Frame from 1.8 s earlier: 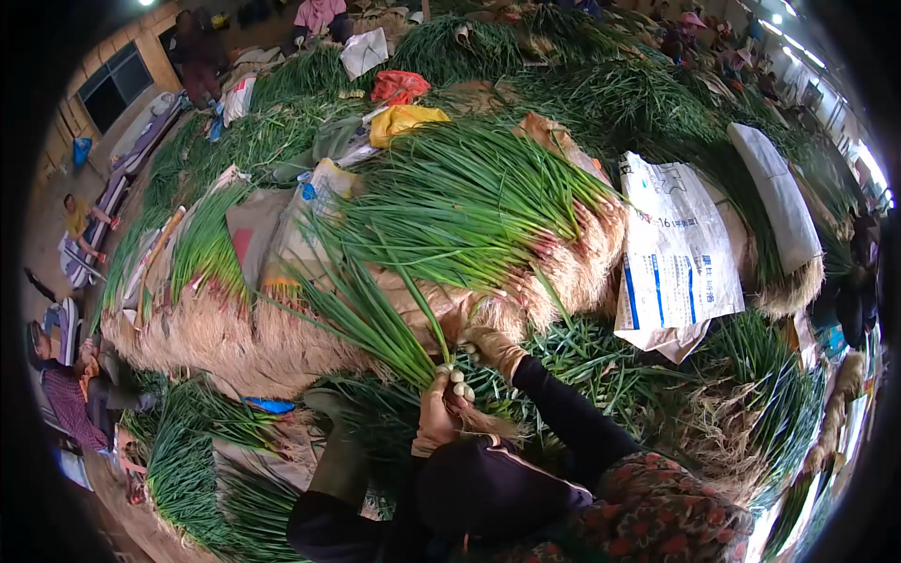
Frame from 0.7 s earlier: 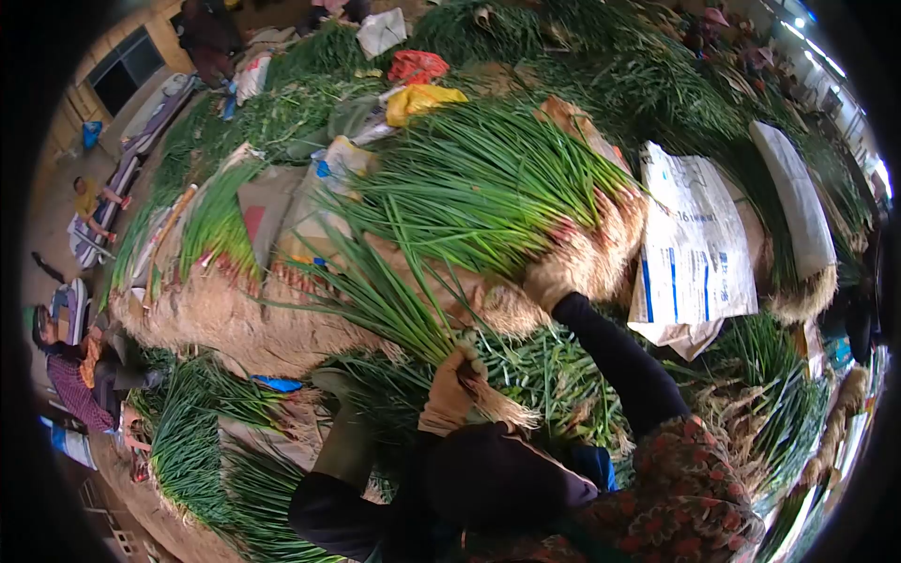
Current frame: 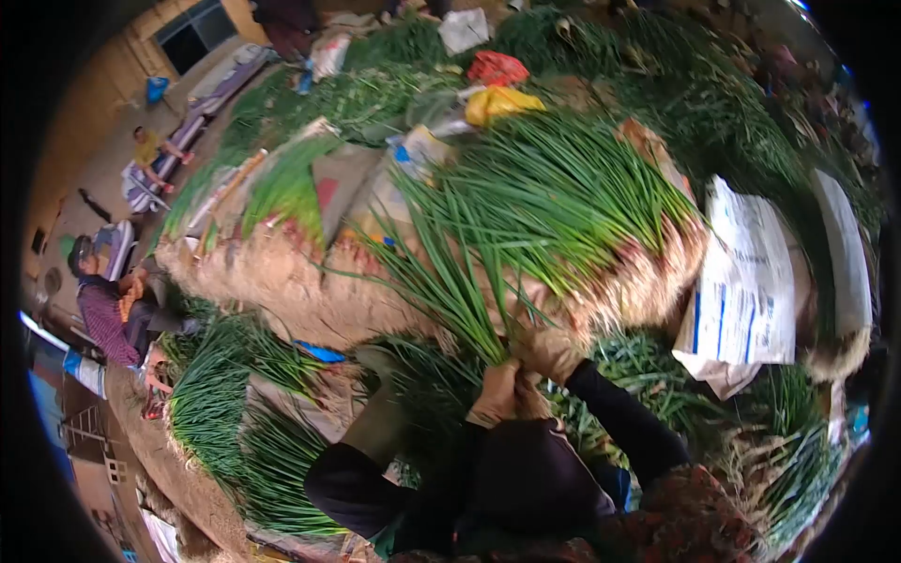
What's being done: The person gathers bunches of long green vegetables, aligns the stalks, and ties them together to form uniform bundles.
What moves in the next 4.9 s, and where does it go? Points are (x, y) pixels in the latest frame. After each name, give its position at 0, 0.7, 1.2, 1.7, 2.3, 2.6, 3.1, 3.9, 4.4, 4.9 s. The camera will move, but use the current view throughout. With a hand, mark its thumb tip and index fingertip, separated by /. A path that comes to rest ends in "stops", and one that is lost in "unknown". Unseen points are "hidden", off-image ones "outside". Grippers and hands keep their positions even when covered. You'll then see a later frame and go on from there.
bunch of green onions: (467, 321) (482, 326) (478, 325) (471, 324) (485, 327) (488, 326) (479, 312) (487, 327) stops
left hand: (517, 355)/(523, 362) (519, 348)/(527, 362) (518, 353)/(527, 355) (507, 344)/(519, 342) (519, 349)/(532, 342) (530, 366)/(536, 360) (519, 337)/(524, 336) (523, 350)/(532, 350) (523, 353)/(531, 359) (524, 358)/(534, 362)
right hand: (516, 347)/(514, 332) (539, 374)/(543, 361) (523, 333)/(518, 341) (535, 380)/(534, 372) (544, 367)/(539, 351) (529, 340)/(526, 327) (758, 456)/(762, 451) (548, 344)/(536, 339) (552, 312)/(549, 325) (517, 328)/(518, 324)

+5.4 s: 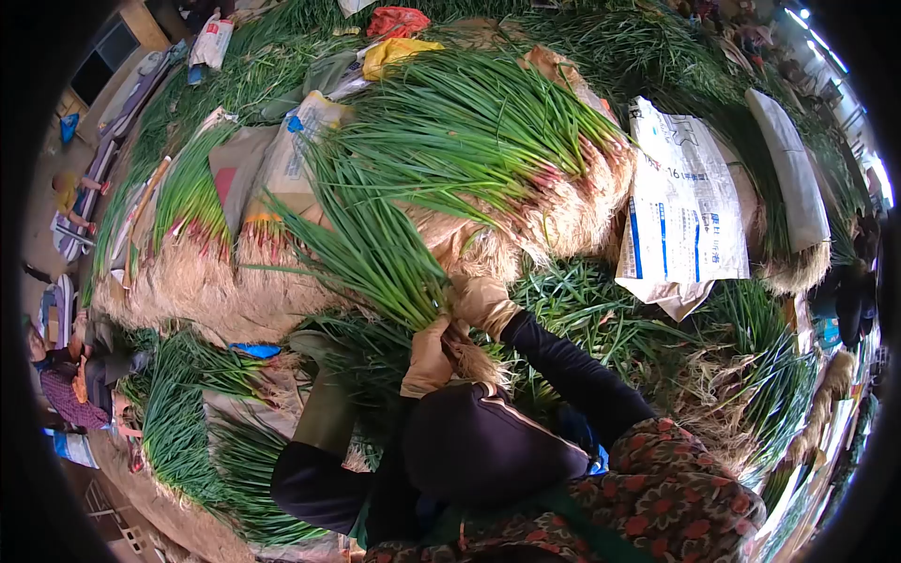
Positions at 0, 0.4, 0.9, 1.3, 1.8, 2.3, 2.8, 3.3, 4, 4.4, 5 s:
bunch of green onions: (401, 289) (384, 268) (407, 277) (380, 277) (396, 272) (392, 278) (370, 278) (389, 280) (382, 277) (398, 278) (392, 280)
left hand: (447, 312)/(455, 323) (426, 287)/(444, 281) (454, 298)/(465, 292) (431, 299)/(440, 293) (443, 303)/(459, 293) (444, 306)/(454, 307) (414, 300)/(429, 292) (433, 299)/(446, 293) (428, 300)/(443, 300) (444, 301)/(460, 304) (433, 306)/(451, 300)
right hand: (453, 291)/(459, 288) (501, 295)/(501, 284) (481, 307)/(477, 302) (482, 304)/(484, 298) (485, 301)/(490, 298) (451, 292)/(457, 288) (494, 304)/(497, 296) (477, 321)/(473, 315) (504, 275)/(501, 270) (468, 284)/(470, 280) (493, 264)/(498, 257)

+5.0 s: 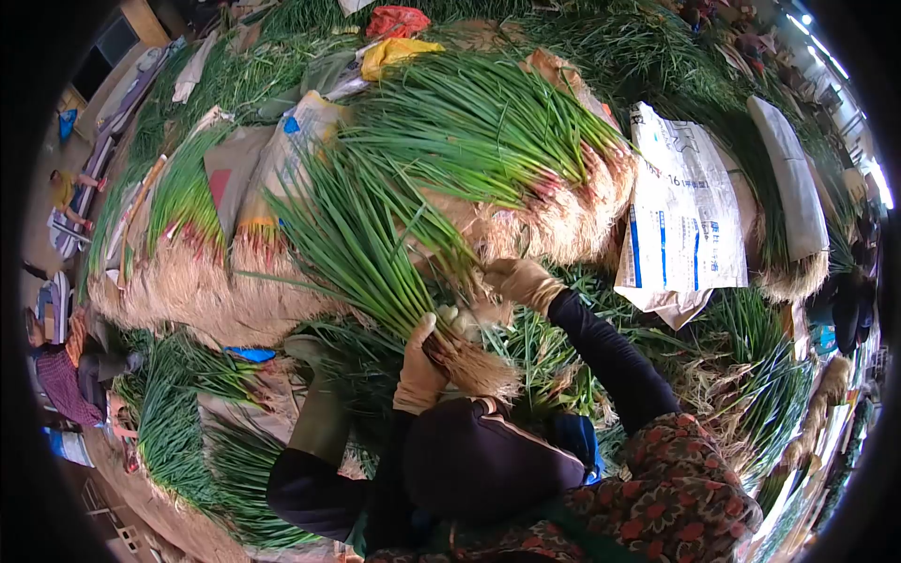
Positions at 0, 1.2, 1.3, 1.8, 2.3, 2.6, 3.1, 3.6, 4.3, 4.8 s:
small handful of green onions: (448, 251) (439, 252) (434, 250) (751, 234) hidden hidden hidden hidden hidden hidden
left hand: (430, 317)/(449, 310) (422, 327)/(438, 320) (424, 328)/(439, 323) (431, 312)/(446, 308) (418, 300)/(432, 297) (432, 309)/(448, 304) (444, 321)/(452, 336) (423, 318)/(440, 310) (441, 321)/(460, 319) (435, 319)/(453, 317)
right hand: (492, 273)/(497, 266) (448, 276)/(450, 270) (436, 281)/(443, 268) (735, 286)/(731, 279) (670, 335)/(667, 323) (477, 301)/(474, 288) (446, 315)/(449, 308) (514, 294)/(509, 281) (444, 299)/(446, 295) (460, 274)/(456, 287)

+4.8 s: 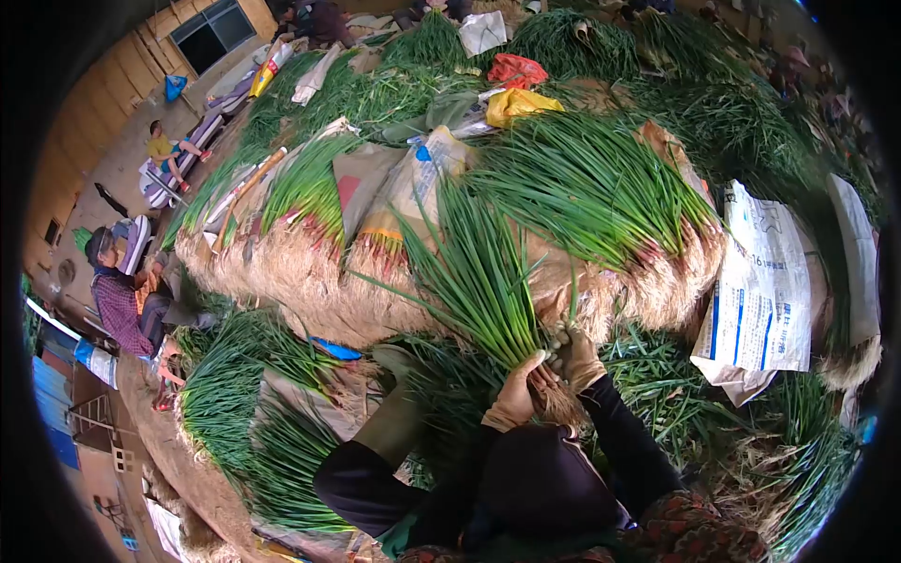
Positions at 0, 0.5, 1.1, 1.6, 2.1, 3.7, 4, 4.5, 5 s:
bunch of green onions: (501, 321) (505, 314) (513, 318) (509, 323) (483, 323) (497, 321) (505, 325) (504, 330) (496, 324)
left hand: (538, 352)/(552, 355) (532, 341)/(548, 338) (545, 348)/(558, 350) (552, 356)/(564, 363) (520, 357)/(533, 355) (528, 353)/(540, 349) (531, 355)/(546, 355) (532, 361)/(546, 359) (533, 362)/(549, 362)
right hand: (565, 318)/(561, 329) (625, 288)/(622, 274) (554, 322)/(550, 322) (537, 305)/(542, 297) (593, 339)/(589, 339) (613, 321)/(604, 320) (563, 378)/(553, 379) (589, 312)/(586, 311) (566, 312)/(573, 305)

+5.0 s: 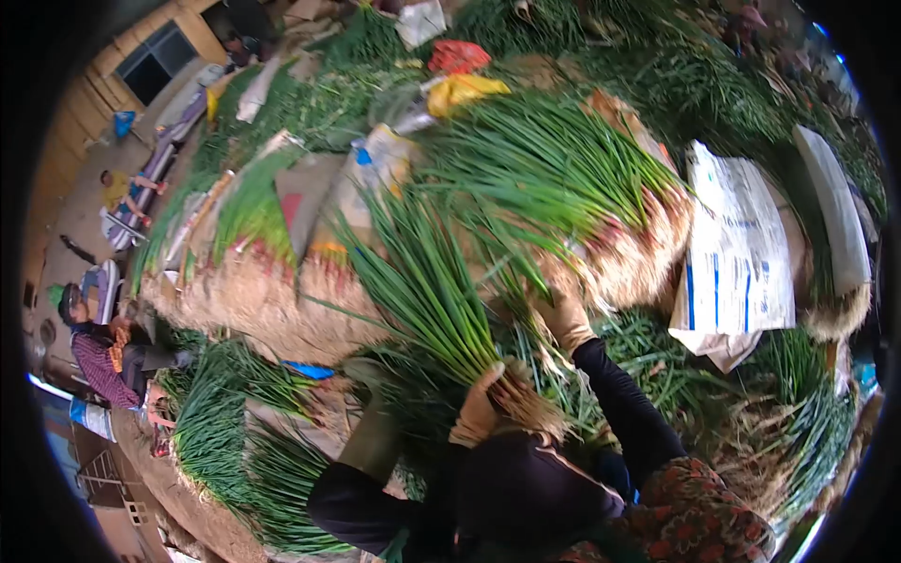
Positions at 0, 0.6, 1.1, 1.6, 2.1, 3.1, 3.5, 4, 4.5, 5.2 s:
bunch of green onions: (453, 331) (461, 327) (444, 332) (432, 293) (445, 308) (469, 326) (467, 329) (465, 333) (467, 335) (427, 290)
few green onion stalks: hidden hidden hidden hidden hidden hidden hidden (530, 272) (514, 312) (801, 392)
left hand: (498, 365)/(516, 362) (505, 361)/(522, 359) (492, 360)/(511, 354) (474, 313)/(494, 303) (480, 332)/(499, 326) (501, 354)/(522, 359) (497, 359)/(514, 364) (486, 360)/(505, 357) (490, 361)/(511, 361) (462, 307)/(480, 315)
right hand: (528, 305)/(536, 296) (514, 341)/(516, 336) (702, 305)/(696, 297) (758, 353)/(752, 346) (584, 282)/(579, 276) (547, 381)/(544, 373) (518, 349)/(515, 345) (569, 315)/(574, 312) (535, 343)/(540, 329) (782, 417)/(793, 411)

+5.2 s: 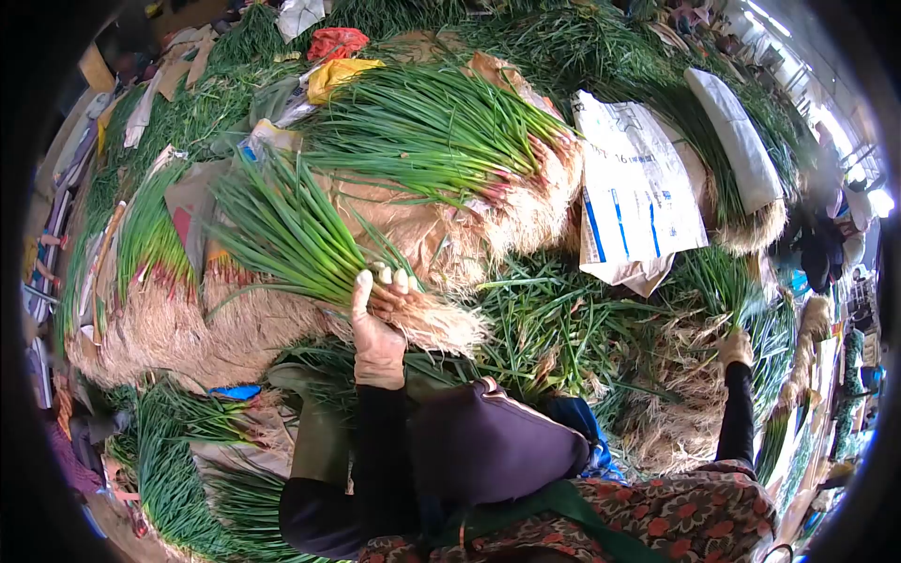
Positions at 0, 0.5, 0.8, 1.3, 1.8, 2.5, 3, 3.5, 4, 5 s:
bunch of green onions: (327, 265) (340, 285) (374, 287) (374, 292) (368, 294) (378, 288) (375, 288) (333, 294) (367, 298) (360, 304)
single green onion stalk: hidden hidden hidden hidden hidden hidden (543, 237) (594, 225) hidden hidden
small handful of green onions: hidden hidden hidden hidden hidden hidden hidden (443, 191) (424, 202) (402, 254)
left hand: (365, 275)/(385, 279) (383, 301)/(403, 296) (420, 303)/(436, 315) (415, 314)/(432, 316) (400, 316)/(425, 309) (417, 309)/(436, 301) (416, 311)/(434, 302) (372, 312)/(390, 296) (406, 317)/(425, 316) (394, 335)/(420, 335)
right hand: (719, 324)/(729, 317) (449, 228)/(453, 221) (470, 328)/(454, 313) (421, 274)/(414, 274) (457, 283)/(446, 275) (461, 303)/(455, 295) (607, 275)/(601, 265) (608, 225)/(588, 209) (447, 237)/(447, 230) (430, 284)/(434, 286)

